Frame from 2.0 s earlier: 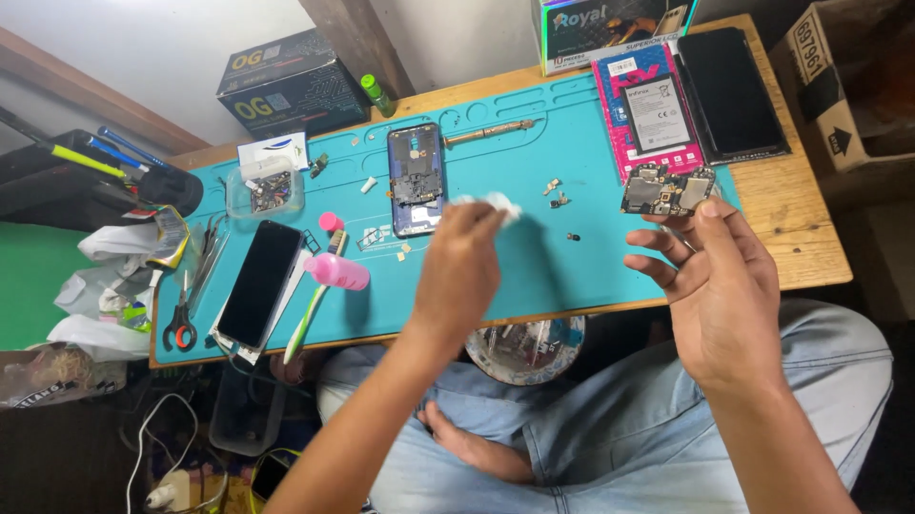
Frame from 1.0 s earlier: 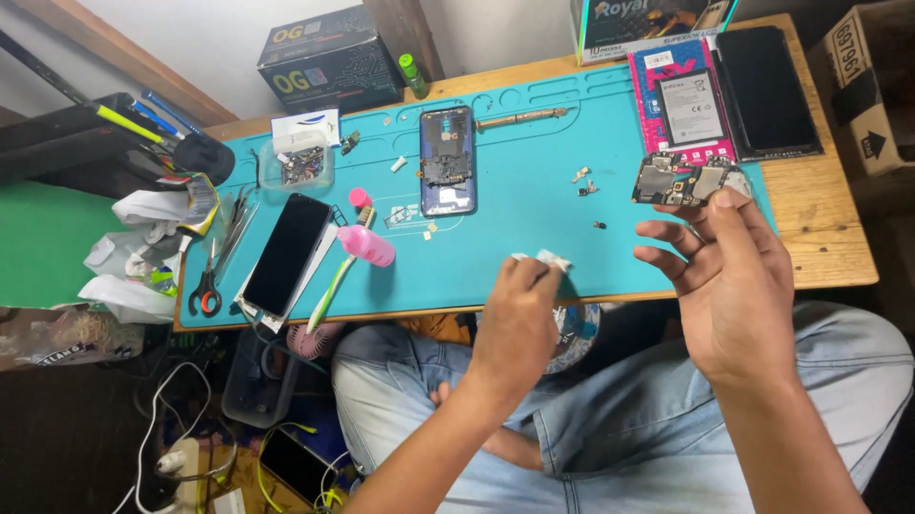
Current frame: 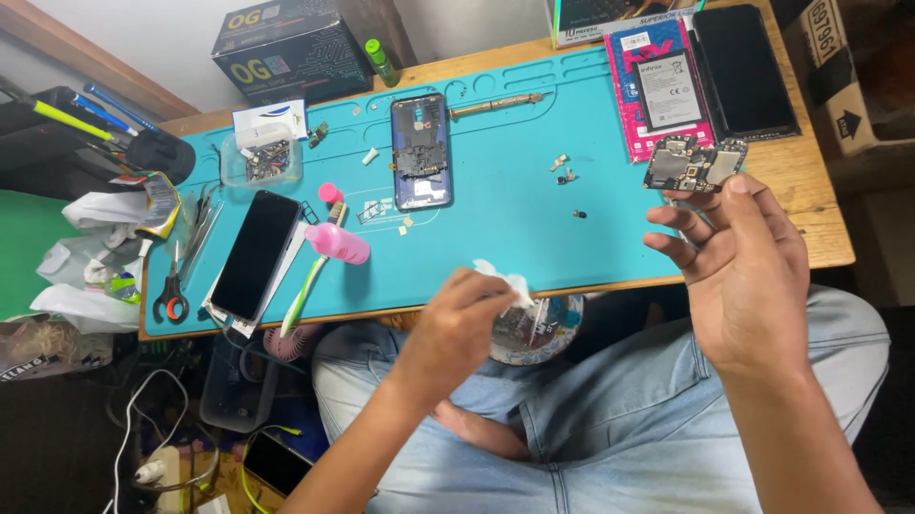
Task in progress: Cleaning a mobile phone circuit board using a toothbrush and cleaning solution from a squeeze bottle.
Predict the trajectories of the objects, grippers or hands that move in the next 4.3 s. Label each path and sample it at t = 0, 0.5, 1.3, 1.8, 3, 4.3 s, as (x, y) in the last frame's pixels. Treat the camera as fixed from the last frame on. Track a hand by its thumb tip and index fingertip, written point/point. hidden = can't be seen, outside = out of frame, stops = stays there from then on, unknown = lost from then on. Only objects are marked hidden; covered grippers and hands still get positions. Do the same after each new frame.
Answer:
crumpled white tissue: (508, 283) (480, 244) (539, 289) (497, 195) (565, 279) (509, 329)
phone circuit board: (695, 164) (670, 168) (669, 168) (674, 172) (790, 144) (888, 166)
left hand: (490, 300)/(517, 300) (468, 268)/(487, 250) (539, 316)/(557, 307) (472, 222)/(507, 202) (551, 299)/(579, 289) (509, 351)/(533, 344)
right hand: (734, 182)/(716, 185) (705, 184)/(692, 190) (709, 180)/(685, 179) (708, 189)/(698, 190) (828, 166)/(805, 171) outside

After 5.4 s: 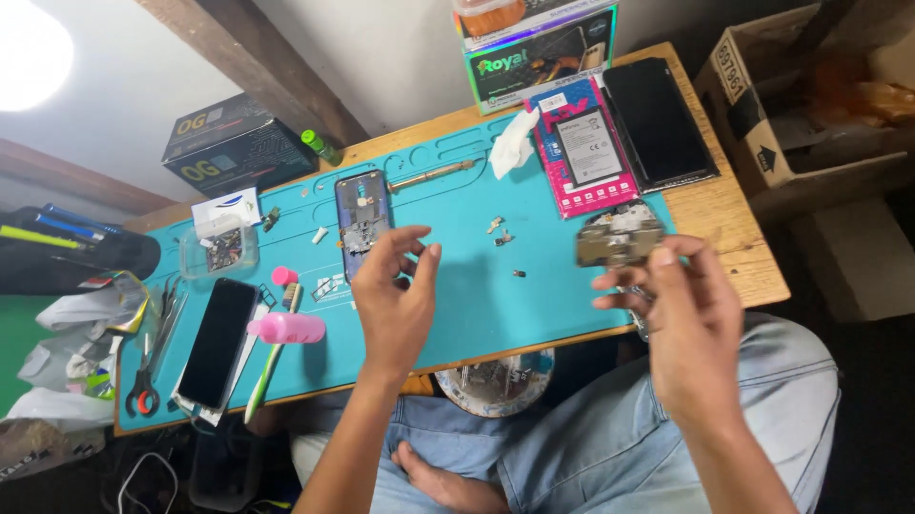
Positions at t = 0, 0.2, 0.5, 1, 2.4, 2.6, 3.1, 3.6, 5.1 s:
phone circuit board: (618, 244) (457, 280) (415, 288) (396, 292) (400, 294) (395, 297) (398, 298) (406, 287) (523, 208)
left hand: (433, 245)/(431, 235) (382, 289)/(400, 274) (418, 310)/(380, 271) (411, 313)/(384, 276) (390, 300)/(389, 285) (382, 292)/(397, 304) (390, 292)/(399, 306) (401, 300)/(399, 303) (513, 226)/(514, 210)
right hand: (661, 254)/(654, 254) (493, 276)/(492, 277) (456, 276)/(458, 282) (419, 316)/(416, 262) (431, 292)/(425, 279) (421, 291)/(431, 310) (422, 291)/(435, 317) (438, 281)/(445, 307) (641, 262)/(655, 233)

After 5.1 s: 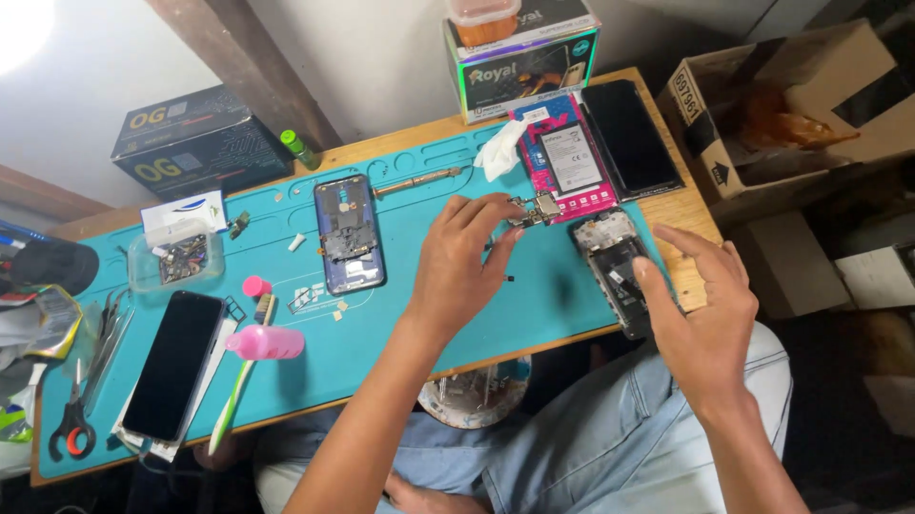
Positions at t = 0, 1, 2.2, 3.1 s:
phone circuit board: (533, 211) (554, 208) (523, 223) (523, 223)
open phone frame with black battery: (620, 271) (624, 268) (470, 343) (471, 352)
left hand: (519, 230)/(521, 214) (527, 223)/(538, 204) (434, 360)/(444, 334) (452, 360)/(426, 334)
right hand: (643, 263)/(655, 235) (605, 304)/(666, 255) (521, 315)/(479, 312) (517, 327)/(474, 323)

